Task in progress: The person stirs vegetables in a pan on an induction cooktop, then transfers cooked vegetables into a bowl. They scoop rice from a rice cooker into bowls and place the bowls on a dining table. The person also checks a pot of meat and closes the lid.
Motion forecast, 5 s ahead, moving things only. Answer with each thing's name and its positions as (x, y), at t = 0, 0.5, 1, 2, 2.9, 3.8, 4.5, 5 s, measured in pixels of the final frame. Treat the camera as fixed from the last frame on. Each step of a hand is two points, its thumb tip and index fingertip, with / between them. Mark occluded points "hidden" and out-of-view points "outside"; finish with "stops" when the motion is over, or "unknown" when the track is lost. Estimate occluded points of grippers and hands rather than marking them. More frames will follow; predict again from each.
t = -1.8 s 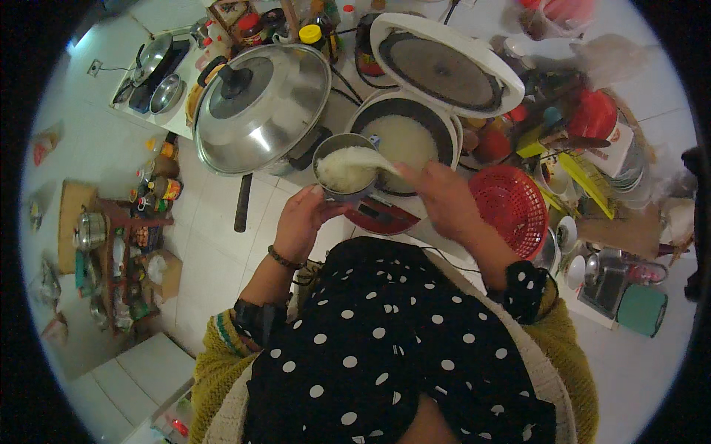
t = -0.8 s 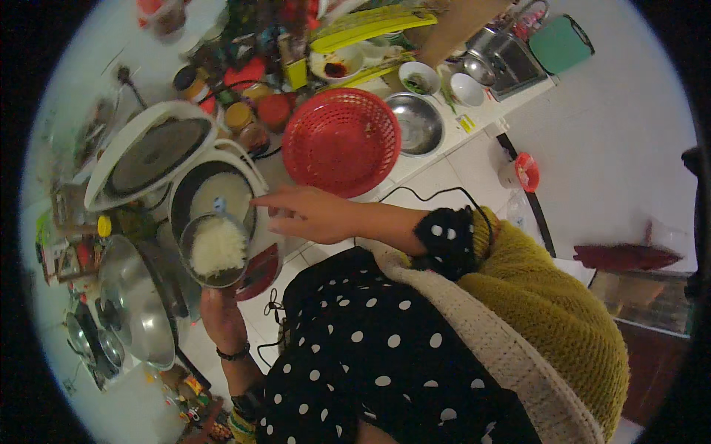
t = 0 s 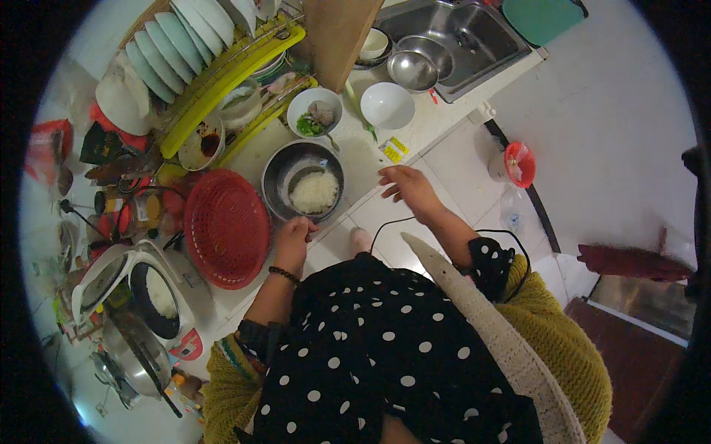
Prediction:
white rice paddle: hidden hidden hidden (186, 289) (173, 282) (155, 292) (145, 302) (183, 289)
stainless steel bowl: (412, 70) (411, 71) (465, 40) (192, 401) (192, 381) (164, 384) (163, 370) (178, 391)
left hand: (304, 217)/(313, 228) (298, 207)/(303, 206) (320, 221)/(307, 207) (213, 403)/(210, 387) (215, 385)/(202, 372) (188, 388)/(181, 374) (190, 378)/(180, 363) (208, 400)/(202, 386)
right hand: (389, 171)/(381, 172) (425, 90)/(420, 99) (464, 74)/(468, 74) (177, 266)/(177, 262) (174, 271)/(175, 267) (151, 285)/(160, 280) (152, 298)/(151, 292) (184, 289)/(188, 282)

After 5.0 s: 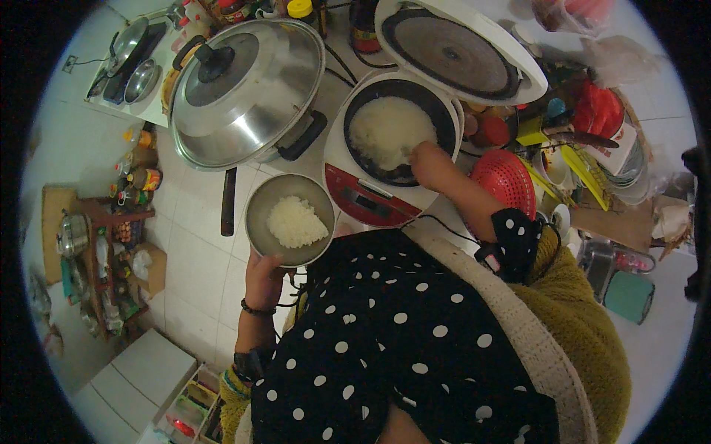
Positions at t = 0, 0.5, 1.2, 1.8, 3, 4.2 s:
white rice paddle: (404, 159) (381, 146) (404, 136) (428, 138) (408, 123) (407, 146)
stainless steel bowl: (290, 220) (299, 217) (347, 170) (343, 178) (343, 180) (361, 174)
left hand: (276, 255)/(273, 227) (284, 250)/(280, 222) (332, 202)/(314, 167) (325, 212)/(313, 182) (328, 213)/(314, 181) (347, 209)/(333, 168)
right hand: (412, 164)/(417, 165) (384, 152)/(388, 156) (434, 158)/(427, 145) (448, 160)/(443, 146) (440, 147)/(432, 136) (448, 174)/(437, 166)

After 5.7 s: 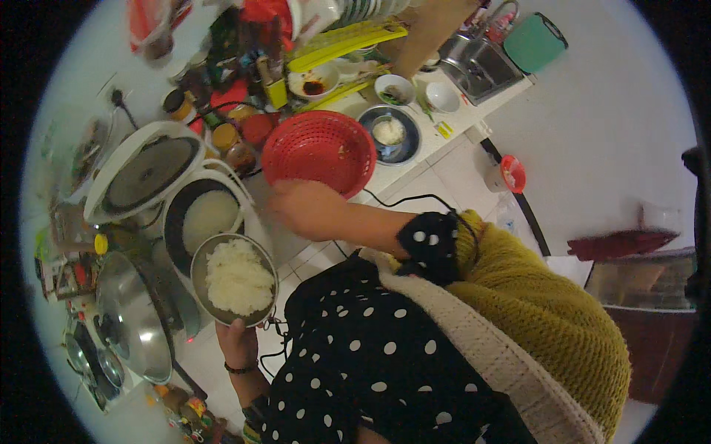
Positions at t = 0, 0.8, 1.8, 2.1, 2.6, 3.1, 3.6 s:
white rice paddle: hidden hidden hidden hidden (233, 224) (221, 230) (206, 225)
stainless steel bowl: (234, 279) (439, 153) (433, 122) (433, 122) (433, 122) (433, 122) hidden
cream-colored bowl: hidden (428, 54) (429, 53) (478, 52) (360, 219) (242, 344) (228, 345)
left hand: (238, 318)/(228, 291) (437, 171)/(420, 164) (448, 177)/(443, 169) (443, 179)/(441, 178) (347, 235)/(352, 221) (245, 367)/(248, 337) (236, 365)/(232, 342)
right hand: (278, 218)/(275, 209) (452, 123)/(447, 124) (437, 53)/(433, 49) (489, 53)/(482, 51) (398, 235)/(391, 234) (225, 199)/(219, 200) (231, 197)/(226, 196)

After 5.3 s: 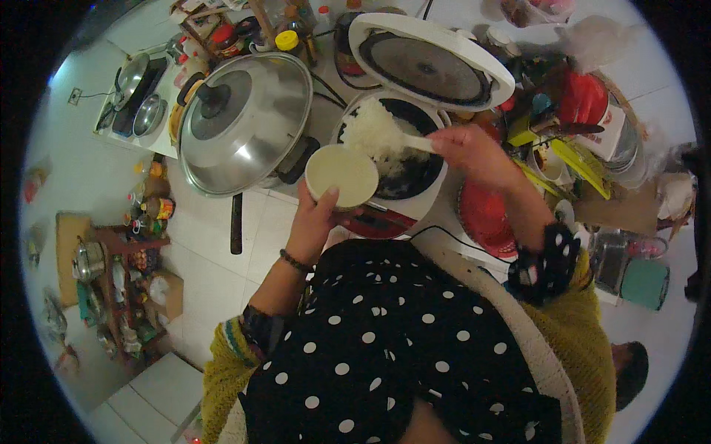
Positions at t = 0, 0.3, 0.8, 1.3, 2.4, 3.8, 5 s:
white rice paddle: (398, 139) (388, 163) (406, 176) (370, 153) (414, 158) (387, 166) (405, 156)
cream-colored bowl: (341, 176) (371, 166) (317, 213) (306, 220) (332, 206) (372, 165) (345, 174)
left hand: (332, 190)/(322, 173) (364, 181)/(353, 163) (307, 230)/(308, 210) (293, 236)/(299, 216) (322, 222)/(317, 202) (368, 183)/(353, 163) (333, 195)/(347, 180)
right hand: (429, 146)/(428, 153) (426, 206)/(415, 182) (424, 178)/(426, 175) (387, 159)/(390, 165) (430, 167)/(433, 166) (422, 205)/(407, 172) (469, 188)/(442, 166)

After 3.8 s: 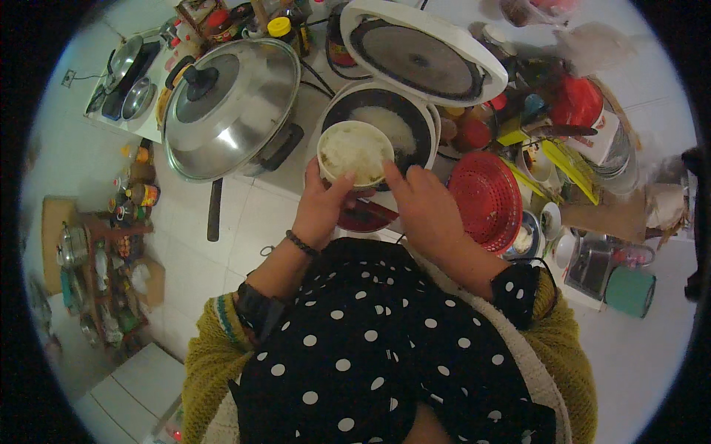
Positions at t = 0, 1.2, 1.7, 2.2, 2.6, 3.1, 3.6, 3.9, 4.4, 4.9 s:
white rice paddle: (370, 155) (390, 146) (367, 153) (376, 136) (377, 131) (403, 116) (454, 127) hidden hidden hidden
cream-colored bowl: (355, 155) (328, 163) (287, 212) (308, 181) (347, 144) (337, 146) (299, 176) (281, 177) (321, 161) (377, 163)
red and white rice cooker lid: (422, 53) (422, 53) (422, 53) (422, 53) (422, 53) (422, 53) (432, 23) (394, 84) (406, 105) (406, 105)
left hand: (351, 172)/(336, 153) (314, 183)/(330, 169) (264, 238)/(285, 216) (297, 200)/(298, 179) (336, 161)/(333, 141) (325, 170)/(325, 148) (276, 191)/(294, 180) (245, 186)/(275, 173) (281, 163)/(317, 163) (350, 161)/(365, 160)
right hand: (405, 198)/(391, 164) (455, 184)/(428, 159) (385, 169)/(383, 162) (410, 147)/(402, 142) (434, 177)/(407, 146) (436, 160)/(424, 131) (486, 52)/(505, 33) (416, 133)/(425, 108) (512, 204)/(517, 201) (542, 211)/(544, 211)

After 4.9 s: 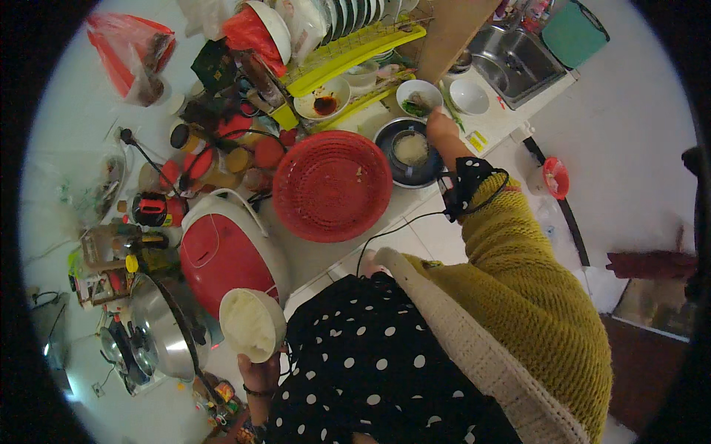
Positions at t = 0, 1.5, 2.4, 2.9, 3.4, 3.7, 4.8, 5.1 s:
small blue steel-lined bowl with handles: (410, 149) (408, 132) (582, 311) (592, 338) (630, 313) (650, 283) (658, 161) (647, 126)
cream-colored bowl: (252, 324) (270, 272) (537, 213) (621, 262) (645, 257) (652, 243) (649, 154) (639, 121)
left hand: (233, 358)/(250, 324) (248, 299)/(271, 269) (538, 207)/(531, 209) (626, 253)/(618, 258) (649, 251)/(641, 255) (654, 239)/(649, 242) (652, 156)/(647, 154) (643, 123)/(635, 120)
right hand: (432, 121)/(436, 116) (417, 145)/(415, 156) (576, 319)/(569, 321) (587, 349)/(580, 352) (627, 322)/(623, 326) (649, 292)/(647, 296) (659, 164)/(659, 168) (649, 128)/(648, 132)

